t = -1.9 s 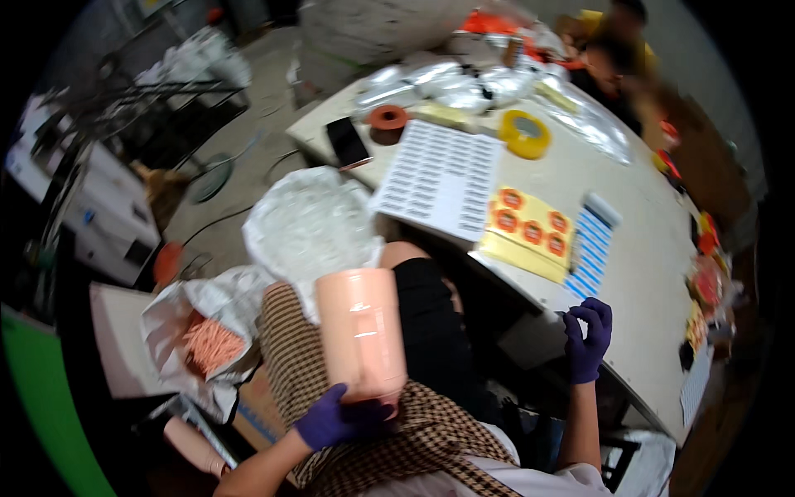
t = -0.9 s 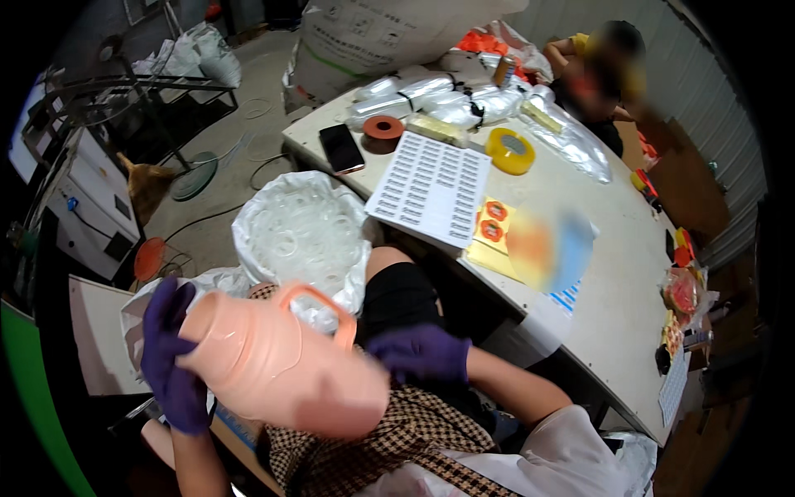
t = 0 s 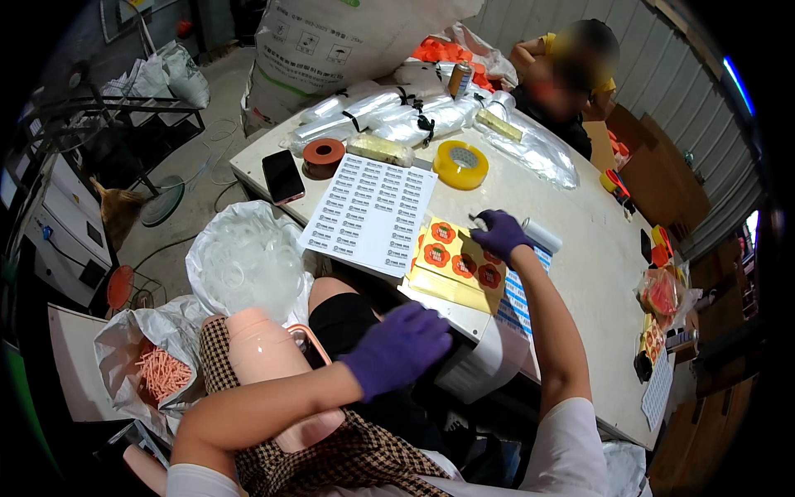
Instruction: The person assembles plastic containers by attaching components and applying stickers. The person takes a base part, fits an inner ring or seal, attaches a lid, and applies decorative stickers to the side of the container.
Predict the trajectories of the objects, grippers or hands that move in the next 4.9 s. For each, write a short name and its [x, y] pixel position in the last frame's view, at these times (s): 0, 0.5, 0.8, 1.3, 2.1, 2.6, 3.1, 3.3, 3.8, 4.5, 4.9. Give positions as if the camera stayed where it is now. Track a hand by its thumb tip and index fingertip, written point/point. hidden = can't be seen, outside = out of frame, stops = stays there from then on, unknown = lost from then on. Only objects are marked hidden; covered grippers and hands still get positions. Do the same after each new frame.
pink plastic jug: [276, 370] [276, 370] [276, 370] [276, 370] [268, 381] [280, 376] [288, 381] [291, 393] [307, 396] stops
small knife: [478, 222] [481, 242] hidden hidden [305, 394] [315, 397] [391, 364] hidden hidden hidden hidden
orange flower sticker: [442, 232] hidden hidden hidden [277, 385] [295, 388] [307, 390] hidden hidden hidden hidden
left hand: [430, 354]/[446, 336] [458, 310]/[465, 293] [466, 319]/[476, 298] [466, 315]/[475, 298] [326, 473]/[327, 458] [292, 411]/[289, 394] [237, 320]/[240, 307] [276, 315]/[275, 318] [372, 290]/[391, 269] [371, 287]/[395, 269] [296, 263]/[309, 243]
right hand: [477, 234]/[480, 221] [473, 251]/[472, 236] [501, 297]/[507, 273] [495, 292]/[493, 281] [319, 404]/[293, 395] [333, 402]/[302, 396] [400, 367]/[401, 348] [418, 318]/[423, 304] [416, 274]/[422, 270] [413, 263]/[418, 259] [439, 261]/[436, 238]

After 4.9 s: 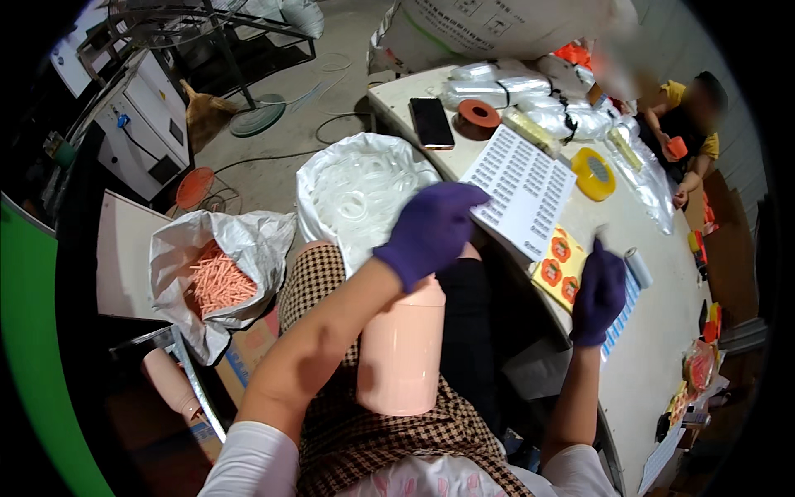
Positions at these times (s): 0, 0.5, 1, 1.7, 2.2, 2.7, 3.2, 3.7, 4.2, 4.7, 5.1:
pink plastic jug: [401, 344] [404, 335] [400, 331] [522, 290] hidden hidden hidden hidden hidden hidden hidden
pink plastic jug: [171, 383] [171, 383] [171, 383] [171, 383] [163, 388] [164, 377] [249, 386] [261, 313] [146, 272] [261, 367] [256, 362]
small knife: hidden [435, 329] [534, 310] [627, 282] stops
left hand: [461, 213]/[481, 198] [384, 301]/[381, 270] [385, 304]/[366, 272] [415, 387]/[420, 342] [191, 423]/[197, 419] [160, 393]/[170, 395] [308, 395]/[268, 357] [271, 321]/[241, 290] [130, 280]/[76, 283] [309, 371]/[273, 339] [323, 366]/[286, 322]
right hand: [586, 261]/[592, 240] [433, 341]/[421, 319] [503, 326]/[490, 299] [570, 318]/[553, 290] [591, 261]/[581, 233] [571, 287]/[562, 273] [334, 413]/[300, 403] [293, 372]/[258, 328] [467, 248]/[457, 237] [356, 366]/[344, 344] [344, 384]/[340, 375]

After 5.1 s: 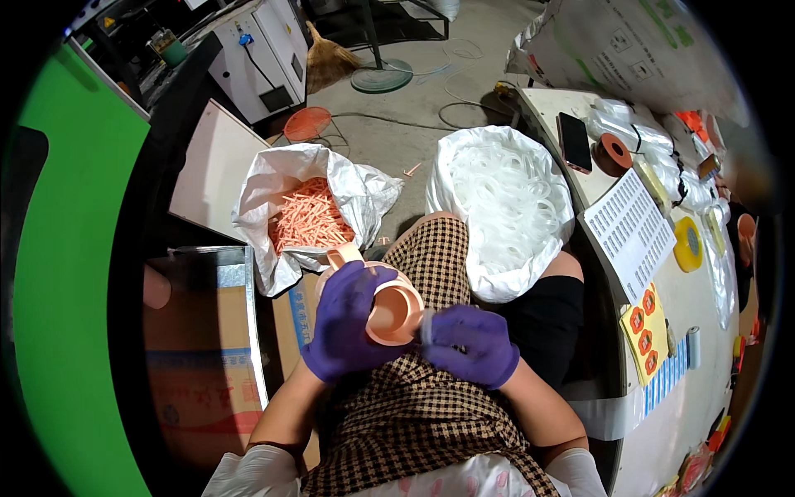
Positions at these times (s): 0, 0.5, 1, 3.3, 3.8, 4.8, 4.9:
pink plastic jug: [379, 302] [351, 290] [429, 253] [482, 310] [487, 319] [487, 299] [487, 299]
small knife: [683, 336] [683, 336] [683, 336] [683, 336] [670, 332] [677, 305] [697, 296]
left hand: [408, 328]/[394, 273] [418, 338]/[404, 280] [430, 383]/[436, 346] [475, 266]/[478, 257] [496, 239]/[526, 216] [611, 344]/[633, 334] [612, 344]/[633, 333]
right hand: [430, 351]/[431, 341] [391, 327]/[384, 319] [579, 379]/[591, 359] [520, 377]/[510, 376] [661, 341]/[671, 330] [673, 317]/[672, 306] [690, 316]/[690, 305]

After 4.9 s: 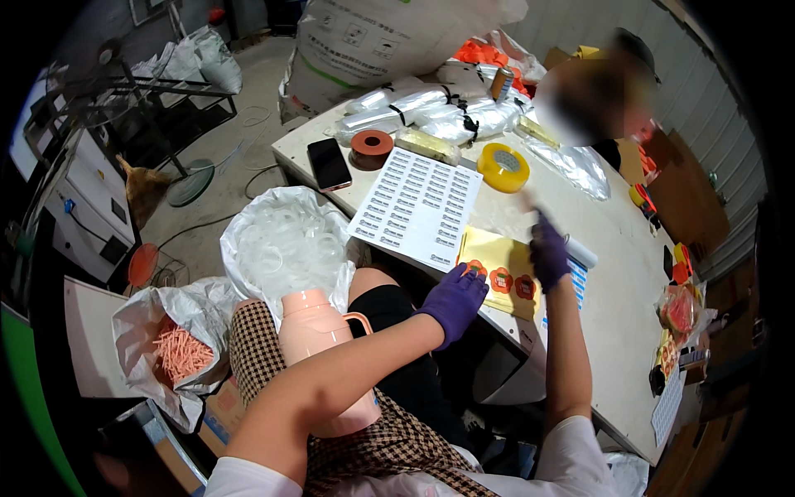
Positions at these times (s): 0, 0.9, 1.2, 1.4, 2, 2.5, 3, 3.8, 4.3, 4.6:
pink plastic jug: [320, 348] [330, 358] [331, 362] [328, 362] [338, 374] [339, 376] [339, 376] [340, 367] stops
small knife: [532, 209] [314, 396] [328, 427] [363, 424] [456, 276] [421, 303] [375, 337] [333, 375] [352, 367] [395, 340]
left hand: [473, 309]/[491, 285] [321, 439]/[326, 422] [328, 387]/[317, 348] [293, 328]/[284, 296] [337, 292]/[333, 276] [407, 278]/[429, 260] [311, 287]/[315, 256] [313, 351]/[313, 318] [326, 354]/[314, 320] [326, 352]/[300, 320]
right hand: [542, 228]/[538, 218] [359, 400]/[334, 386] [377, 426]/[354, 402] [402, 427]/[389, 394] [471, 289]/[470, 274] [458, 260]/[460, 255] [413, 335]/[392, 319] [375, 373]/[353, 357] [374, 371]/[353, 354] [426, 341]/[398, 321]

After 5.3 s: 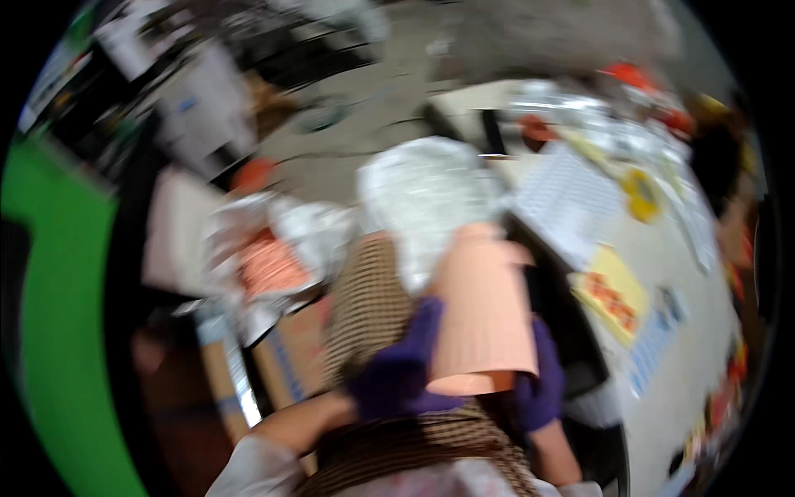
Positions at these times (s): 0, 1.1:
pink plastic jug: [482, 311] [199, 396]
left hand: [454, 374]/[430, 296] [222, 404]/[226, 399]
right hand: [521, 362]/[534, 321] [435, 376]/[411, 358]

